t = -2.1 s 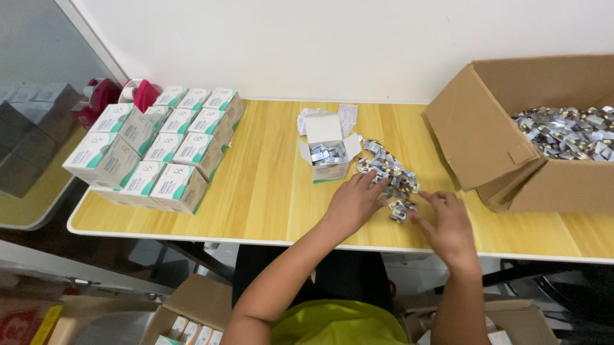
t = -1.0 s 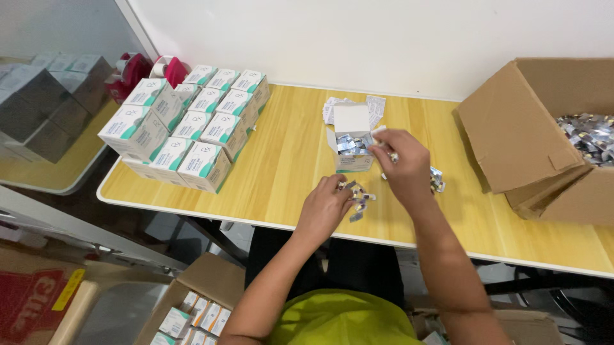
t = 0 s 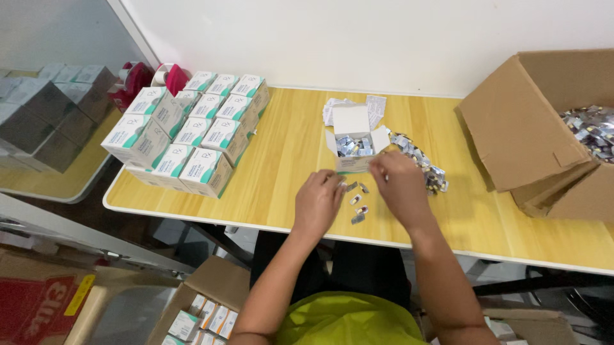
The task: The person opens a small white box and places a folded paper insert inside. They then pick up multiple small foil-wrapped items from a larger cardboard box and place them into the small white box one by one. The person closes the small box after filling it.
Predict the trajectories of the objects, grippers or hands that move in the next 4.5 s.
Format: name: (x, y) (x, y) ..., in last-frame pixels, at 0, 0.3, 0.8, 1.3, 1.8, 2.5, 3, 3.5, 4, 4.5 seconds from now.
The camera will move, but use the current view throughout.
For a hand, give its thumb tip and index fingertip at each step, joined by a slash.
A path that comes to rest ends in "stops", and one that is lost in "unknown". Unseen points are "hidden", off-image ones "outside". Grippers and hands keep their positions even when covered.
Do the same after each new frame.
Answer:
small silver foil packet: (363, 210) (363, 210) (363, 210) (363, 210) (363, 210) (362, 145) hidden hidden hidden hidden
small silver foil packet: (355, 199) (355, 199) (355, 199) (362, 167) hidden hidden hidden hidden hidden hidden
small silver foil packet: hidden hidden (339, 190) (340, 188) (339, 178) (350, 151) hidden hidden hidden hidden
left hand: (344, 186)/(341, 180) (350, 191)/(348, 186) (340, 151)/(340, 141) (343, 192)/(337, 187) (340, 176)/(336, 173) (351, 156)/(347, 150) (344, 174)/(341, 163) (384, 197)/(384, 180) (369, 199)/(375, 191) (348, 199)/(351, 193)
right hand: (369, 169)/(372, 163) (364, 184)/(367, 182) (369, 168)/(372, 163) (359, 171)/(361, 167) (370, 207)/(363, 198) (364, 152)/(364, 140) (356, 210)/(355, 206) (420, 196)/(424, 176) (390, 201)/(388, 192) (388, 175)/(388, 170)

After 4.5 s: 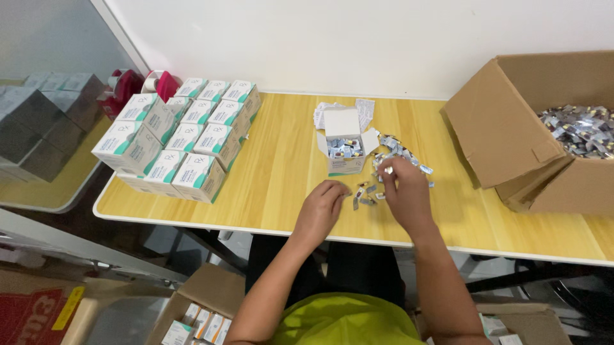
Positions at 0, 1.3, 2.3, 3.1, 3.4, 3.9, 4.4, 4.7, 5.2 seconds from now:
small silver foil packet: hidden hidden (359, 180) (359, 180) (359, 180) (358, 176) (337, 143) hidden hidden
small silver foil packet: hidden hidden (370, 205) (370, 205) (372, 200) (369, 139) hidden hidden hidden
left hand: (343, 196)/(346, 191) (336, 160)/(340, 150) (341, 155)/(337, 143) (331, 154)/(339, 143) (330, 166)/(337, 154) (356, 187)/(357, 186) (331, 151)/(334, 141) (329, 156)/(327, 148) (339, 162)/(334, 155)
right hand: (381, 172)/(381, 167) (376, 171)/(374, 166) (374, 193)/(378, 187) (377, 170)/(379, 162) (373, 199)/(374, 197) (369, 144)/(368, 135) (398, 178)/(400, 173) (395, 174)/(397, 167) (355, 157)/(359, 142)

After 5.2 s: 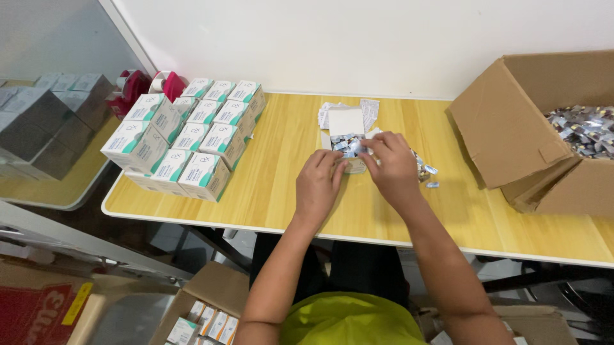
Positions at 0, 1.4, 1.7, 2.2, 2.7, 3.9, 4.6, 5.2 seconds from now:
small white and teal box: (350, 150) (350, 150) (350, 150) (350, 150) (346, 162) (336, 165) (323, 172) (162, 53)
small silver foil packet: hidden (398, 186) (389, 193) (363, 142) hidden hidden hidden hidden
left hand: (345, 164)/(340, 157) (337, 163)/(325, 174) (369, 195)/(356, 201) (331, 175)/(324, 182) (327, 157)/(331, 151) (333, 154)/(335, 147) (344, 175)/(335, 147) (176, 65)/(150, 33)
right hand: (361, 159)/(365, 144) (393, 154)/(401, 164) (386, 193)/(389, 190) (365, 146)/(365, 140) (378, 159)/(371, 155) (354, 165)/(351, 158) (351, 171)/(346, 149) (348, 165)/(348, 137)

